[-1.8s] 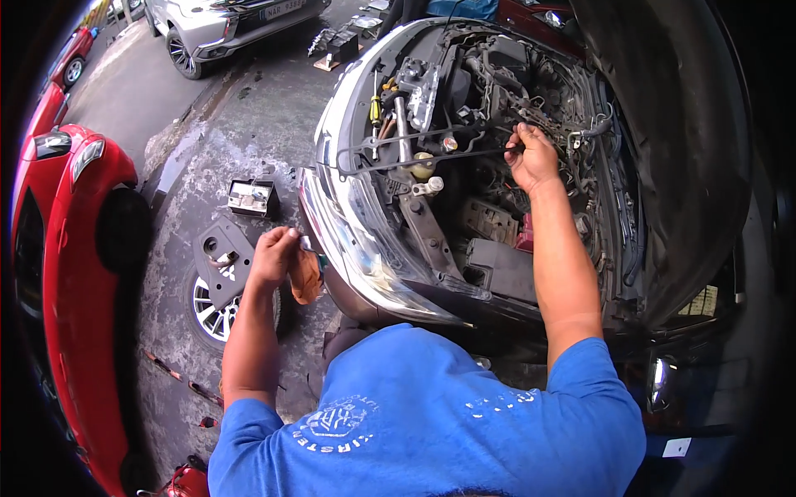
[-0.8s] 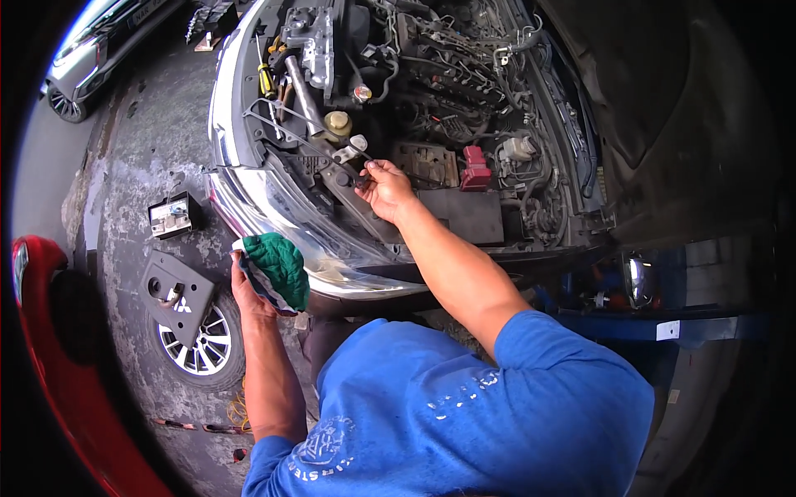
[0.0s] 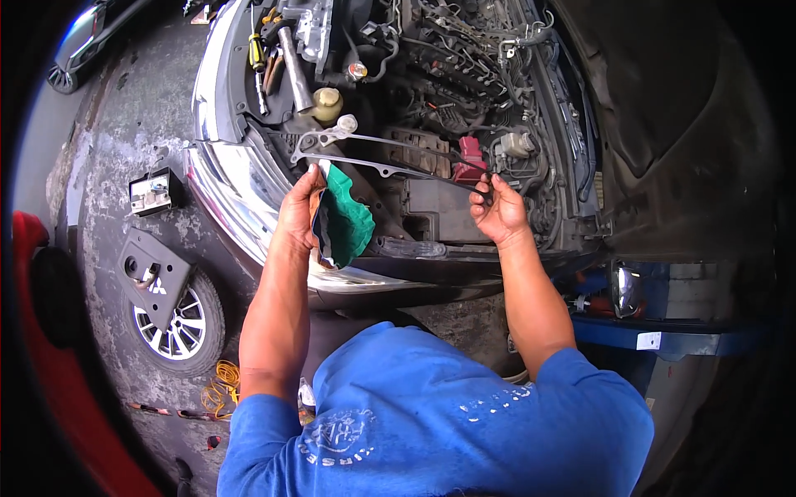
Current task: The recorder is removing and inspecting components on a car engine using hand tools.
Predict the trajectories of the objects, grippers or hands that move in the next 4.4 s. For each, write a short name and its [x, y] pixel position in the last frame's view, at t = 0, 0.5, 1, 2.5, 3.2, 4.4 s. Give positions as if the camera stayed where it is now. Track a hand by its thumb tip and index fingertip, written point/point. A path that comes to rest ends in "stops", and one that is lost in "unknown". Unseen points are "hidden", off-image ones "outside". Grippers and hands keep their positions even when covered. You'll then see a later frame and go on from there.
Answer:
thin metal gasket: [386, 158] [403, 154] [448, 152] [446, 91] [449, 91] hidden
green and orange rag: [341, 217] [369, 198] [413, 186] [362, 152] [359, 152] [365, 151]
left hand: [310, 165]/[335, 172] [344, 159]/[351, 160] [424, 142]/[431, 146] [360, 153]/[359, 142] [356, 155]/[354, 144] [363, 154]/[359, 140]
right hand: [496, 174]/[486, 176] [513, 168]/[505, 167] [483, 144]/[456, 147] [465, 98]/[460, 98] [471, 94]/[467, 91] [445, 77]/[441, 77]

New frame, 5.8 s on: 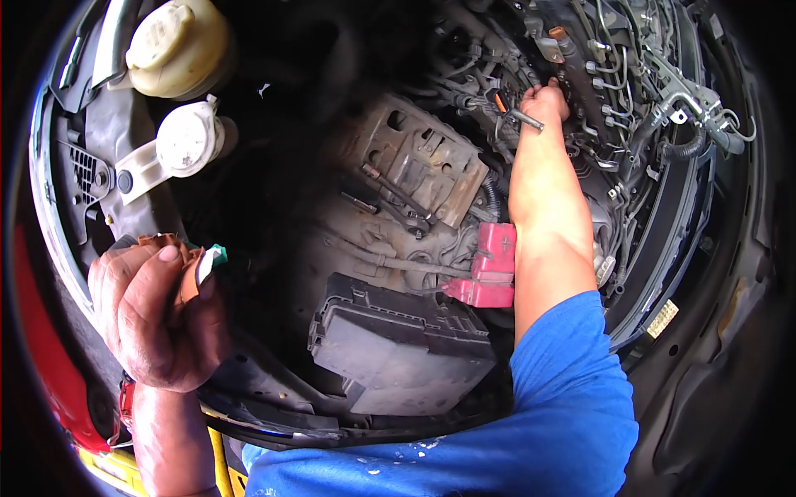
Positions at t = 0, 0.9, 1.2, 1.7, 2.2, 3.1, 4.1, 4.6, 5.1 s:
green and orange rag: [189, 267] [210, 265] [232, 270] hidden [77, 106] [87, 126] stops
aluminium intake manifold: hidden hidden hidden hidden hidden hidden [166, 411] [171, 374] [231, 365]
left hand: [199, 270]/[171, 243] [215, 263]/[185, 247] [232, 296]/[209, 257] unknown
right hand: [553, 77]/[548, 82] [545, 61]/[545, 75] [553, 106]/[555, 117] [107, 353]/[115, 310] unknown

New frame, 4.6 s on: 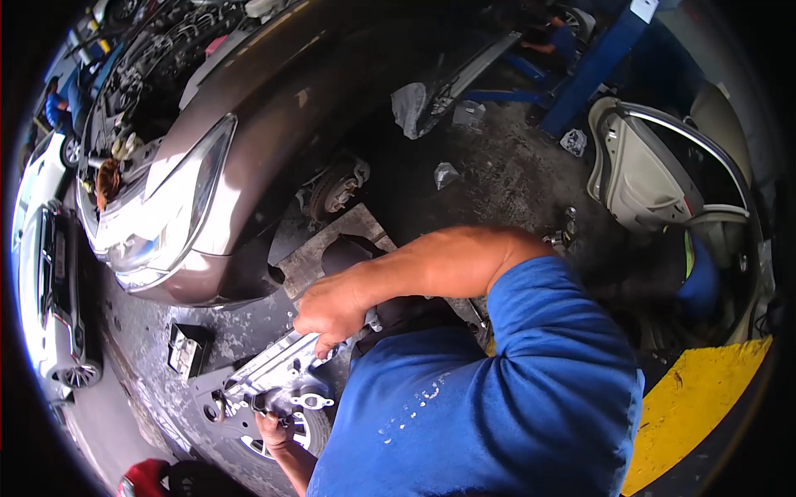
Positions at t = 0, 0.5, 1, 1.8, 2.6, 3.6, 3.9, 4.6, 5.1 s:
aluminium intake manifold: [289, 370] [346, 309] [432, 206] [468, 157] [460, 160] [467, 157] stops
wiring harness with bracket and connector: hidden hidden [454, 86] [454, 86] [442, 87] [462, 87] [471, 102] [462, 151] [461, 154]
left hand: [272, 415]/[270, 385] [316, 332]/[323, 316] [427, 199]/[428, 203] [471, 148]/[468, 151] [462, 158]/[455, 160] [464, 159]/[458, 157] [463, 159]/[458, 159] [470, 157]/[457, 153] [468, 157]/[464, 156]
right hand: [327, 358]/[322, 333] [394, 286]/[390, 273] [466, 188]/[467, 190] [472, 109]/[473, 110] [443, 88]/[438, 82] [462, 91]/[460, 86] [477, 103]/[476, 97] [474, 148]/[470, 145] [464, 132]/[462, 130]

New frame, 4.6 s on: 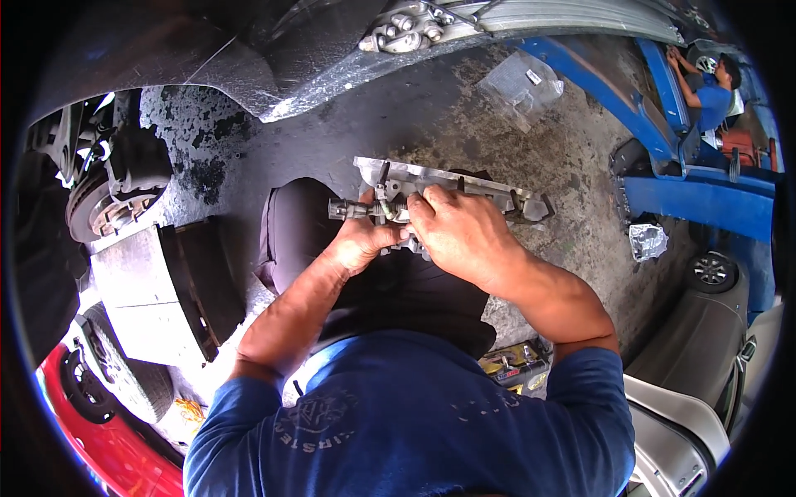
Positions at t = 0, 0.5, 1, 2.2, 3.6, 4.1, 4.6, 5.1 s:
left hand: [409, 233]/[397, 186] [403, 230]/[410, 208] [403, 233]/[403, 207] stops
right hand: [427, 225]/[425, 206] [422, 159]/[424, 146] [471, 27]/[467, 14] [516, 21]/[505, 15] [486, 201]/[481, 194] [486, 199]/[483, 192] [476, 196]/[491, 194] [468, 191]/[484, 189]

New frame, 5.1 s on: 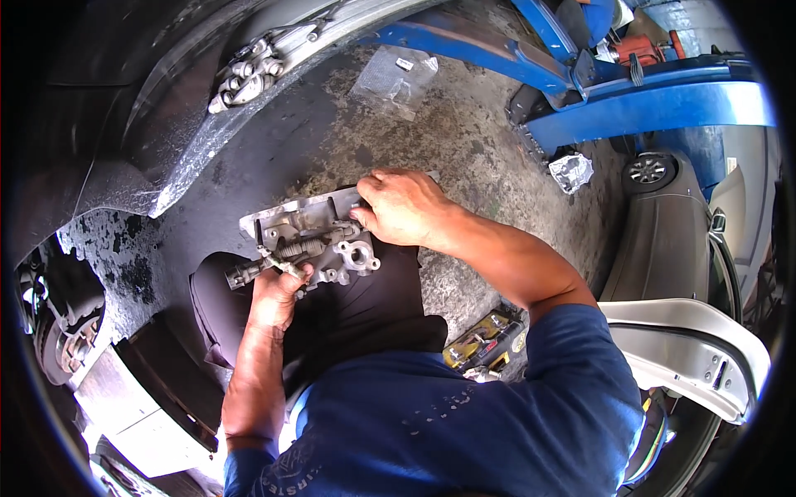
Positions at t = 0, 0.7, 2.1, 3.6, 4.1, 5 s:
left hand: [312, 269]/[305, 243] [307, 269]/[303, 245] [313, 283]/[307, 255] [327, 267]/[299, 234] stops
right hand: [358, 208]/[374, 198] [378, 181]/[376, 176] [413, 203]/[407, 201] [343, 188]/[332, 185] [296, 227]/[288, 224] [293, 238]/[290, 234]

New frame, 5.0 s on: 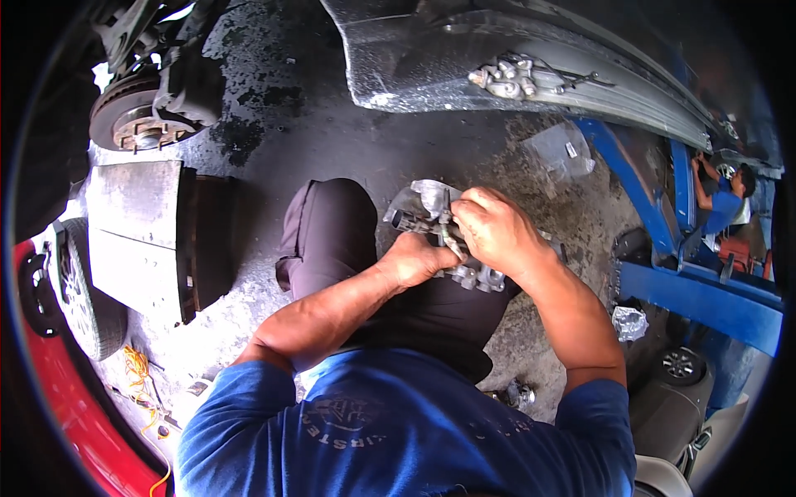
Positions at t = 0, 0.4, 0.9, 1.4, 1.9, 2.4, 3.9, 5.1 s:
wiring harness with bracket and connector: [442, 230] [437, 229] [435, 226] [435, 224] [442, 222] [423, 217] hidden hidden
left hand: [454, 259]/[454, 240] [453, 259]/[452, 241] [453, 258]/[453, 243] [455, 255]/[452, 242] [460, 253]/[458, 241] [453, 250]/[419, 226] unknown
right hand: [464, 220]/[462, 215] [459, 214]/[468, 210] [459, 217]/[460, 207] [460, 210]/[469, 204] [462, 211]/[471, 201] [445, 211]/[445, 198] unknown

